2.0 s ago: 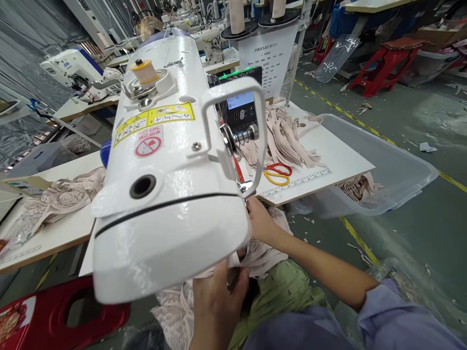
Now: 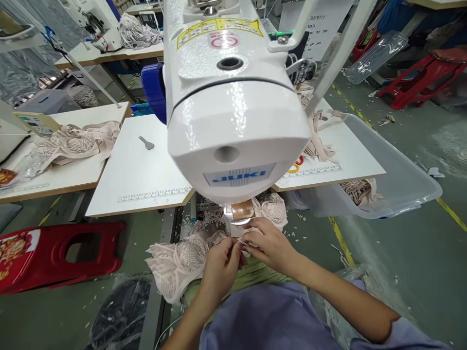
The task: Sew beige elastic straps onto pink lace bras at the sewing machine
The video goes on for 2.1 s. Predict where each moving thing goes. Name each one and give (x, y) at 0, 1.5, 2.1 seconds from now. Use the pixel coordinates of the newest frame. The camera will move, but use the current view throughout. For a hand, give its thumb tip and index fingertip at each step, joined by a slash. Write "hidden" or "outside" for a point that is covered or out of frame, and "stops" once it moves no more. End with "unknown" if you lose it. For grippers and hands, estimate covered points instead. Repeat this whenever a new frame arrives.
pink lace bra with beige strap: (259, 222) (253, 228) (252, 231)
red and yellow scissors: (294, 165) (279, 252) (280, 256)
left hand: (244, 241)/(241, 258) (237, 230)/(237, 244) (230, 233)/(231, 247)
right hand: (244, 243)/(243, 241) (288, 266)/(274, 246) (285, 263)/(271, 248)

